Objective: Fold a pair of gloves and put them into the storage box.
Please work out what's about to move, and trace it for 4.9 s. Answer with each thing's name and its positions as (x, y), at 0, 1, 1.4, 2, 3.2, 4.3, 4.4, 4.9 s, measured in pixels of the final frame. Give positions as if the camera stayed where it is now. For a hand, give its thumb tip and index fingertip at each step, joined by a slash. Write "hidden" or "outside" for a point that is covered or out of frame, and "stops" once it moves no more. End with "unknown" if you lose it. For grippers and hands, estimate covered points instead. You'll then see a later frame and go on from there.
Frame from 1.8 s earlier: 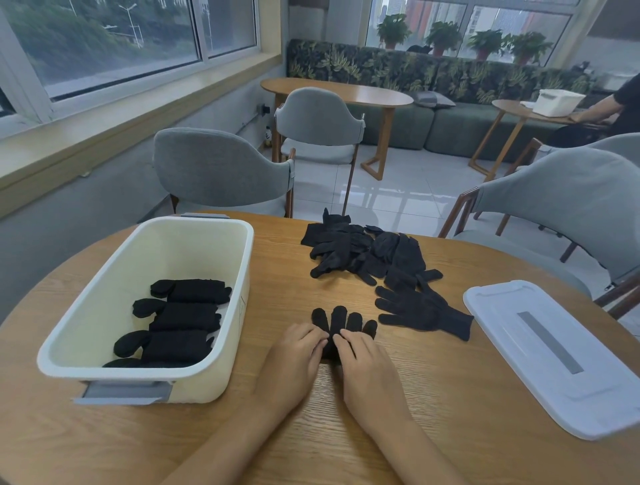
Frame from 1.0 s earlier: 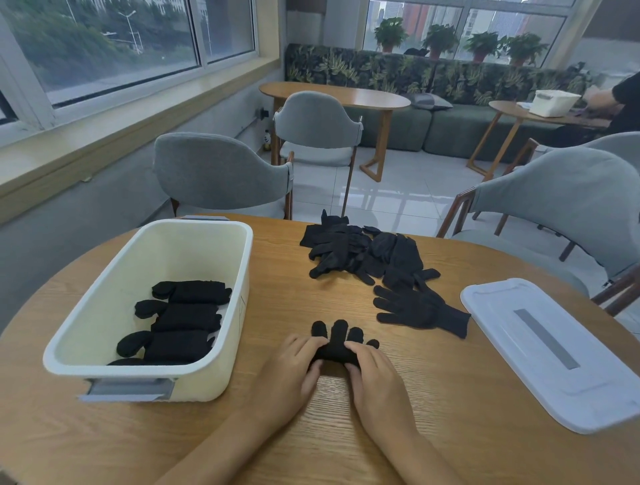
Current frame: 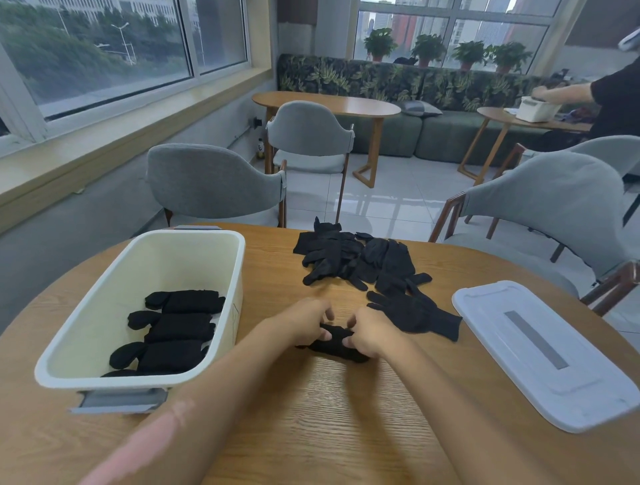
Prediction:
pair of black knit gloves: (338, 343) (332, 331) (231, 294) (147, 359) (145, 361) hidden hidden hidden
black knit glove: (414, 312) (414, 312) (414, 312) (414, 312) (414, 312) (414, 312) (411, 314) (395, 328)
left hand: (329, 336)/(331, 318) (327, 317)/(330, 310) (229, 282)/(230, 275) (147, 354)/(160, 339) (174, 310)/(161, 305) (323, 346)/(314, 318) (316, 344)/(305, 315) (309, 344)/(301, 317)
right hand: (343, 340)/(352, 326) (346, 323)/(336, 313) (252, 283)/(239, 272) (174, 341)/(178, 342) (195, 310)/(184, 310) (436, 335)/(436, 313) (440, 330)/(441, 309) (412, 370)/(408, 357)

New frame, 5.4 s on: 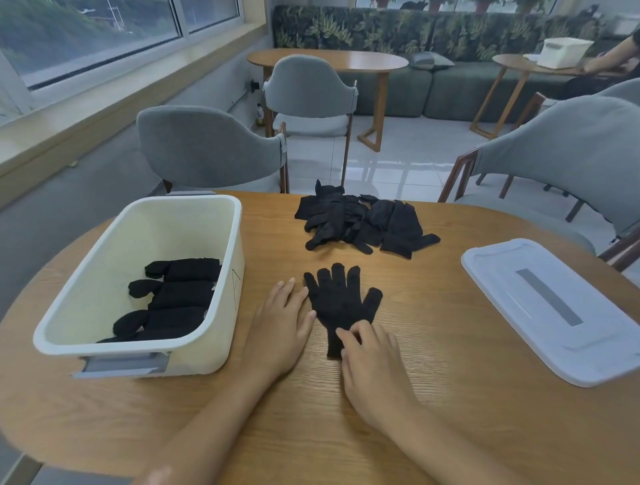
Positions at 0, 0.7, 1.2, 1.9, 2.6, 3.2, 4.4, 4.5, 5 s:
black knit glove: (340, 305) (338, 301) (336, 282) (323, 313) (346, 339) (338, 337) (353, 342) stops
black knit glove: (403, 230) (403, 230) (405, 231) (422, 237) (359, 283) (351, 288) (351, 299) stops
left hand: (312, 308)/(305, 283) (344, 337)/(337, 316) (343, 301)/(345, 302) (328, 338)/(331, 358) (352, 344)/(361, 327) (341, 340)/(348, 316) (344, 340)/(347, 315) (348, 344)/(353, 316) (347, 344)/(356, 319)
right hand: (345, 352)/(337, 337) (409, 258)/(420, 251) (407, 244)/(418, 249) (435, 244)/(441, 239) (365, 302)/(352, 292) (363, 312)/(354, 299) (363, 310)/(353, 300) (353, 299)/(342, 283) (344, 301)/(341, 273)

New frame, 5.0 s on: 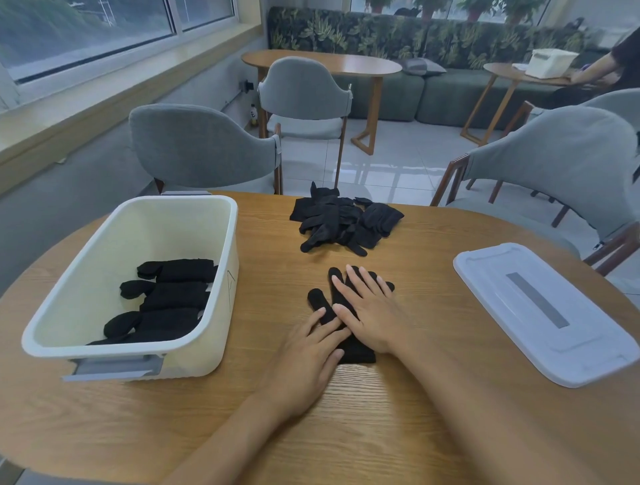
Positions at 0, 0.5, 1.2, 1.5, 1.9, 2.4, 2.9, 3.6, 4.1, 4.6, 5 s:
black knit glove: (353, 345) (353, 345) (364, 320) (364, 318) (359, 310) (359, 303) (354, 306) (352, 316) (350, 314) (349, 311) (344, 333)
black knit glove: (345, 303) (353, 311) (360, 306) (361, 306) (361, 301) (361, 299) (357, 303) (355, 310) (352, 307) (353, 303) (352, 323)
left hand: (341, 346)/(351, 320) (347, 356)/(350, 335) (350, 345)/(347, 348) (352, 341)/(350, 337) (356, 320)/(351, 304) (352, 316)/(351, 314) (352, 340)/(350, 316) (347, 314)/(336, 326) (346, 313)/(336, 309) (349, 314)/(350, 301) (330, 349)/(345, 329)
right hand: (338, 303)/(336, 275) (385, 301)/(385, 280) (381, 360)/(365, 333) (376, 351)/(369, 335) (369, 320)/(373, 322) (374, 331)/(369, 319) (372, 342)/(364, 323) (366, 322)/(364, 314) (369, 324)/(368, 315) (373, 342)/(360, 322) (370, 352)/(359, 333)

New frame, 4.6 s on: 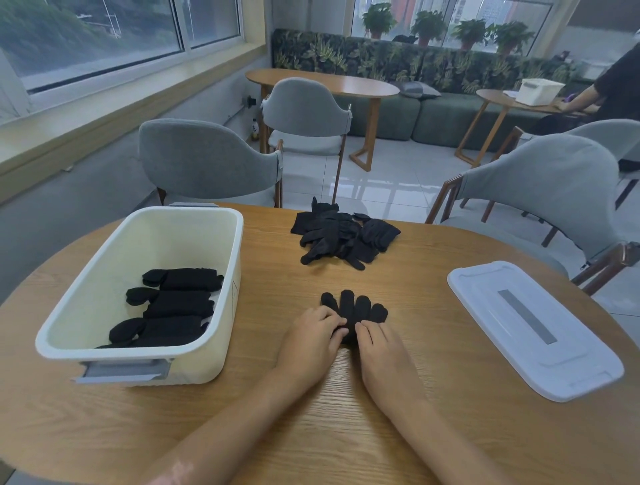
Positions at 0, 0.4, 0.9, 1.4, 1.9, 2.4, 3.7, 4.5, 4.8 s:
black knit glove: (352, 320) (351, 339) (351, 330) (351, 327) (349, 330) (340, 336) (161, 318) (162, 332) (162, 333)
black knit glove: (352, 315) (351, 334) (351, 328) (351, 325) (349, 328) (340, 334) (162, 316) (162, 331) (162, 332)
left hand: (348, 326)/(348, 313) (329, 359)/(343, 340) (341, 321)/(342, 317) (343, 311)/(340, 294) (341, 315)/(340, 309) (332, 321)/(334, 316) (155, 303)/(161, 294) (157, 323)/(157, 315) (152, 351)/(156, 331)
right hand: (370, 353)/(358, 334) (367, 363)/(357, 344) (361, 331)/(354, 324) (358, 318)/(364, 304) (357, 323)/(355, 320) (348, 327)/(344, 323) (183, 303)/(182, 300) (173, 320)/(177, 315) (175, 348)/(183, 330)

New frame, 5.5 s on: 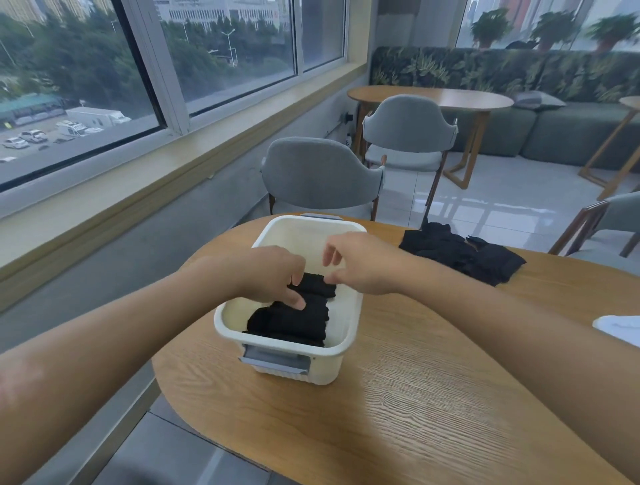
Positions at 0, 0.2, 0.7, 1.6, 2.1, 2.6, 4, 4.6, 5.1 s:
black knit glove: (484, 270) (484, 270) (484, 270) (475, 270) (509, 268) (507, 310) (526, 374) stops
black knit glove: hidden hidden hidden hidden hidden (474, 263) (474, 263) (468, 259) (548, 341)
left hand: (305, 304)/(298, 283) (346, 278)/(334, 265) (430, 310)/(416, 289) (416, 345)/(401, 313) stops
right hand: (322, 276)/(323, 263) (365, 264)/(367, 259) (483, 335)/(474, 333) (478, 288)/(474, 259) (523, 221)/(527, 215) (521, 320)/(522, 277) (479, 300)/(468, 291) (492, 289)/(478, 272) (612, 338)/(613, 350)

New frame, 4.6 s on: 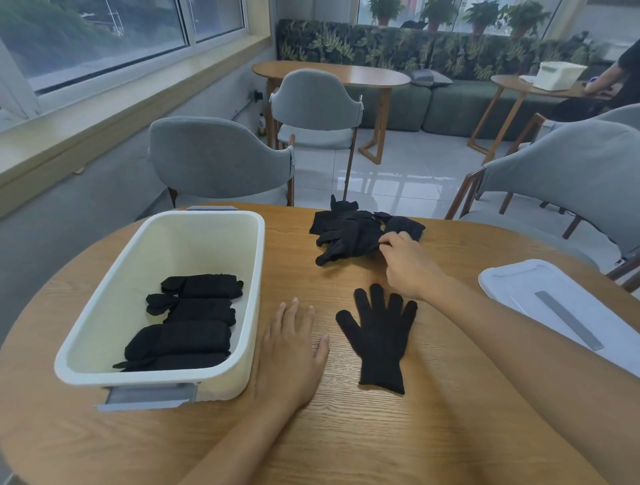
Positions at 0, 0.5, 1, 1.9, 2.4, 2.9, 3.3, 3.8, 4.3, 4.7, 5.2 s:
black knit glove: (381, 337) (381, 337) (381, 337) (381, 337) (381, 337) (381, 337) (381, 337) (381, 337) (381, 337) (427, 360) (425, 356)
black knit glove: (369, 236) (441, 304) (438, 304) (379, 325) (379, 327) (381, 329) (376, 331) (374, 331) (382, 337) (388, 333) (387, 333)
left hand: (324, 331)/(310, 300) (325, 332)/(311, 302) (352, 354)/(354, 332) (366, 373)/(373, 358) (366, 371)/(369, 349) (356, 357)/(362, 341) (380, 372)/(383, 355) (381, 381)/(381, 354) (376, 389)/(378, 365) (382, 376)/(379, 370) (382, 374)/(383, 358)
right hand: (393, 262)/(381, 247) (488, 291)/(490, 302) (413, 326)/(422, 317) (396, 374)/(380, 341) (402, 382)/(381, 348) (390, 380)/(377, 355) (390, 329)/(377, 312) (380, 327)/(377, 301) (395, 365)/(388, 334) (386, 389)/(390, 353) (400, 385)/(396, 364)

